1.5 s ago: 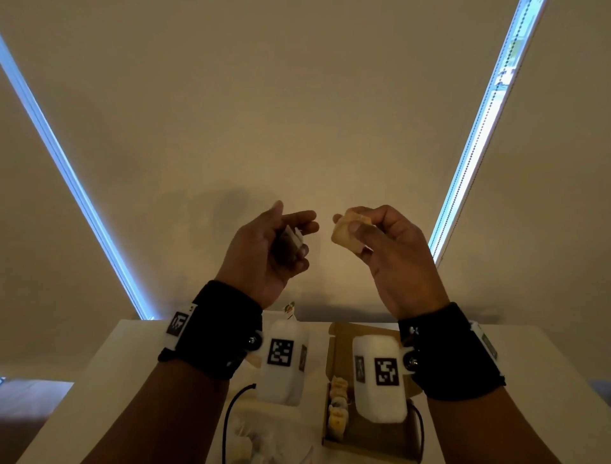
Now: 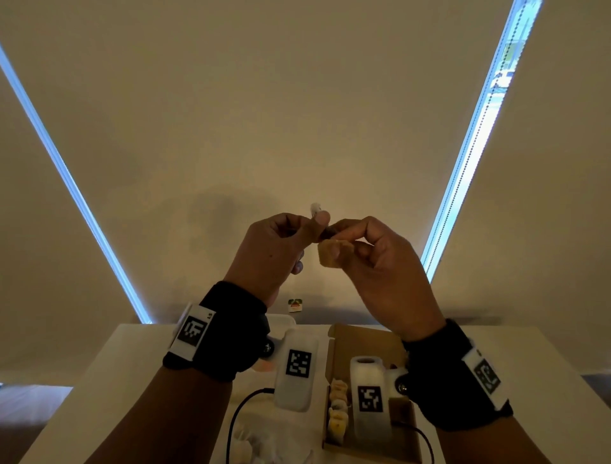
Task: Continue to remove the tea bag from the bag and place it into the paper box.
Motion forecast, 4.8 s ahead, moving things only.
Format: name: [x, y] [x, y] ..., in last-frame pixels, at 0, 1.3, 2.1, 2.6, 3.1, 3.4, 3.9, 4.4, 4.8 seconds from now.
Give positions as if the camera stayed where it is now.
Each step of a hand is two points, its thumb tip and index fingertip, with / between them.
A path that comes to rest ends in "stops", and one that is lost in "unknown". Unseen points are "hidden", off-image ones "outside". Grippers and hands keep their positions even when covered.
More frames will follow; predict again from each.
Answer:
white tea bag with green tag: [316, 211] [304, 245] [319, 242] [316, 242] [326, 229] [321, 230] [321, 228] [334, 240] [338, 244]
tan tea bag: [334, 253] [342, 244] [355, 249] [362, 251] [351, 268] [368, 266] [383, 272] [381, 252] [377, 249]
left hand: [325, 214]/[327, 230] [301, 232]/[326, 223] [313, 219]/[318, 219] [305, 214]/[311, 218] [312, 202]/[324, 212] [304, 200]/[313, 209] [300, 210]/[310, 206] [309, 229]/[336, 213] [324, 233]/[341, 211]
right hand: [330, 246]/[332, 240] [349, 234]/[348, 236] [355, 237]/[343, 231] [362, 240]/[350, 234] [349, 258]/[327, 248] [365, 255]/[363, 249] [373, 264]/[358, 242] [344, 243]/[345, 232] [340, 236]/[343, 236]

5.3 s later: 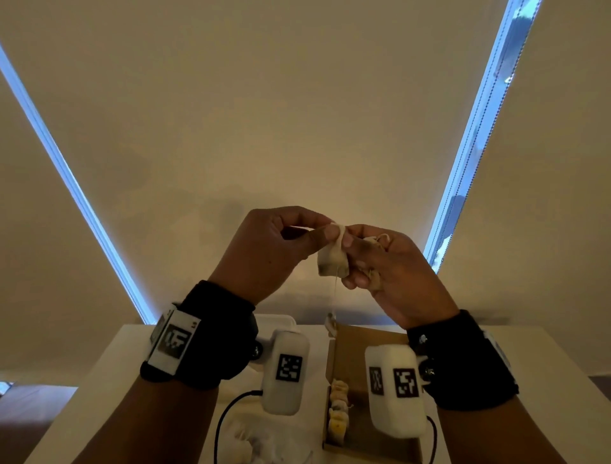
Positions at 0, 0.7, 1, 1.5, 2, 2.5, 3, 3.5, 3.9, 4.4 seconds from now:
white tea bag with green tag: [333, 255] [302, 252] [309, 257] [303, 227] [323, 242] [321, 257] [319, 249] [319, 244] [315, 251] [316, 249]
tan tea bag: [374, 265] [379, 268] [389, 248] [362, 301] [366, 295] [383, 277] [376, 276] [365, 287] [366, 276] [368, 268]
left hand: [331, 227]/[333, 226] [309, 224]/[312, 221] [314, 233]/[321, 231] [289, 201]/[299, 203] [324, 213]/[335, 219] [326, 231]/[333, 235] [324, 230]/[335, 227] [321, 225]/[331, 227] [319, 226]/[328, 219] [314, 222]/[328, 214]
right hand: [345, 234]/[335, 248] [357, 224]/[339, 247] [370, 196]/[350, 216] [321, 294]/[307, 316] [331, 302]/[329, 313] [347, 234]/[340, 256] [345, 233]/[340, 243] [331, 241]/[317, 257] [329, 243]/[324, 263] [359, 213]/[331, 248]

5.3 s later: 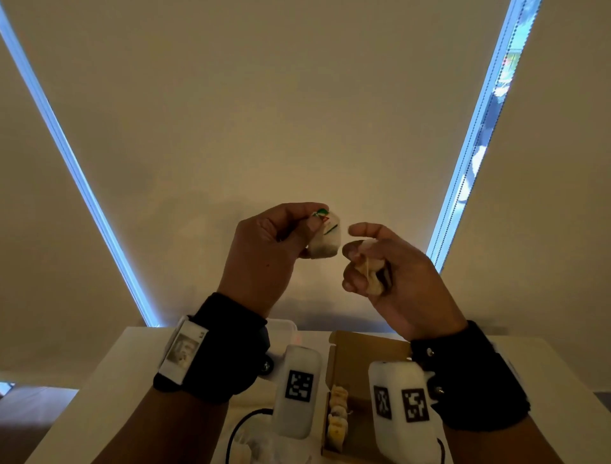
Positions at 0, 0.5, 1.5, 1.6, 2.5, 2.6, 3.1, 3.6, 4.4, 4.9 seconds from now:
white tea bag with green tag: [325, 236] [322, 238] [336, 252] [334, 249] [359, 352] [355, 371] [344, 434] [338, 437] [338, 435] [335, 440]
tan tea bag: [374, 275] [367, 257] [349, 245] [348, 245] hidden hidden hidden hidden hidden hidden
left hand: [313, 222]/[324, 211] [308, 224]/[319, 213] [330, 234]/[333, 226] [328, 232]/[331, 224] [350, 347]/[353, 342] [348, 367]/[349, 362] [338, 429]/[343, 420] [333, 442]/[338, 432] [325, 440]/[327, 437] [289, 454]/[284, 448]
right hand: [361, 248]/[348, 234] [369, 251]/[370, 240] [348, 248]/[351, 242] [351, 248]/[347, 241] [360, 362]/[357, 352] [355, 376]/[354, 373] [353, 443]/[348, 431] [343, 441]/[341, 431] [338, 445]/[338, 435] [344, 438]/[344, 436]

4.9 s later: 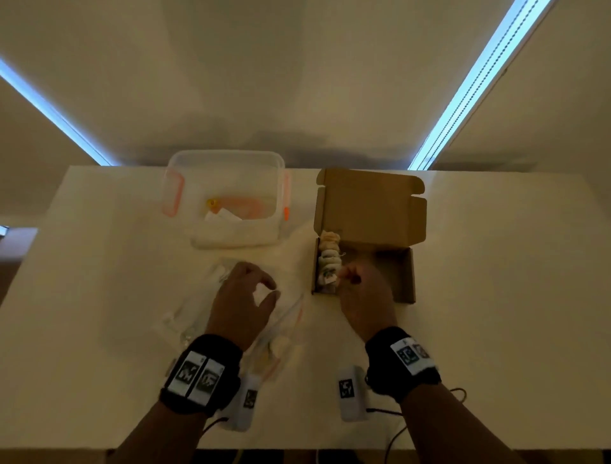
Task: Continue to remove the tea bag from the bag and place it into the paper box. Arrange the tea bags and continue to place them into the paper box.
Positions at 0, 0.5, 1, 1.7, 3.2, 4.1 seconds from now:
clear plastic zip bag: [224, 311] [224, 311] [214, 319] [232, 325] [209, 341] [184, 346]
left hand: [277, 296]/[271, 291] [263, 371]/[246, 354] [215, 346]/[211, 346] [224, 299]/[224, 293] [178, 349]/[200, 352] [191, 342]/[201, 310]
right hand: [339, 280]/[340, 278] [276, 352]/[273, 350] [268, 355]/[266, 321] [265, 337]/[263, 317] [256, 327]/[245, 318] [236, 331]/[223, 329]

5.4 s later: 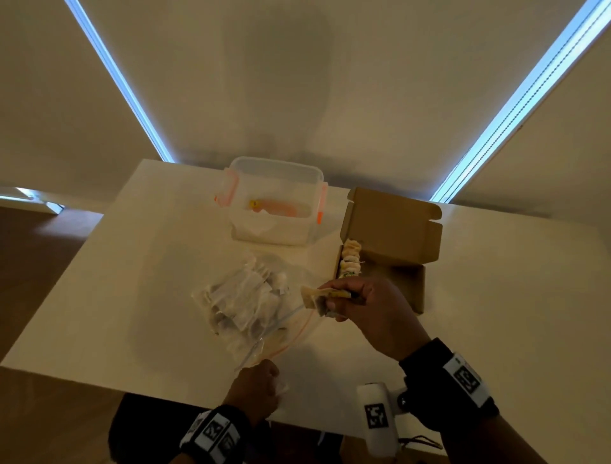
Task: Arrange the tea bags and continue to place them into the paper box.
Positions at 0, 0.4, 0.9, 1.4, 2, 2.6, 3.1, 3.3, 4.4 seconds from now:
tea bag with yellow tag: [327, 299] [345, 275] [380, 189] [366, 130] [354, 55] [355, 14] outside outside outside
plain white tea bag: hidden hidden hidden [409, 95] [416, 29] outside outside outside outside
left hand: [278, 400]/[279, 384] [295, 276]/[294, 275] [379, 116]/[432, 174] [388, 101]/[406, 104] [395, 25]/[406, 20] outside outside outside outside
right hand: [331, 301]/[318, 292] [356, 276]/[344, 269] [378, 194]/[363, 181] [382, 125]/[382, 42] [452, 14]/[446, 17] outside outside outside outside

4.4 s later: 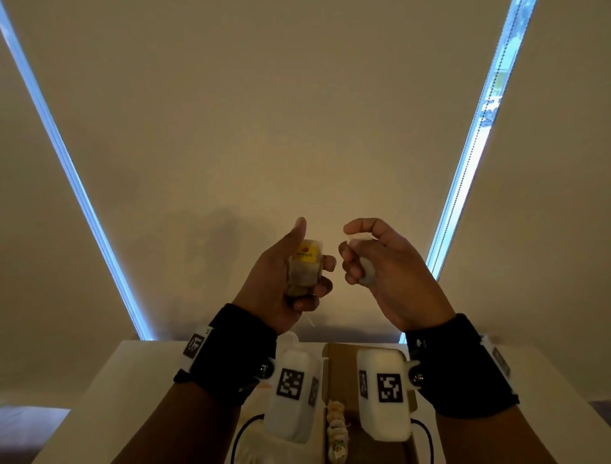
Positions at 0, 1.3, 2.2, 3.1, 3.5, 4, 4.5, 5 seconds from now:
tea bag with yellow tag: [305, 263] [346, 259] [330, 250] [331, 240] [350, 264] [363, 312] [362, 395] [363, 415]
plain white tea bag: [366, 267] [372, 245] [350, 241] hidden hidden hidden hidden hidden
cream tea bag with dark-marked tag: [299, 290] [304, 251] [285, 246] [292, 238] [314, 261] [332, 309] [334, 395] [318, 418]
left hand: [303, 218]/[322, 254] [335, 247]/[337, 244] [315, 243]/[319, 244] [320, 230]/[321, 224] [341, 255]/[341, 247] [353, 305]/[353, 292] [354, 396]/[353, 393] [337, 418]/[337, 408]
right hand: [354, 240]/[340, 235] [344, 245]/[342, 238] [346, 233]/[353, 212] [336, 250]/[331, 236] [360, 272]/[352, 256] [365, 318]/[362, 304] [368, 399]/[370, 389] [369, 415]/[371, 411]

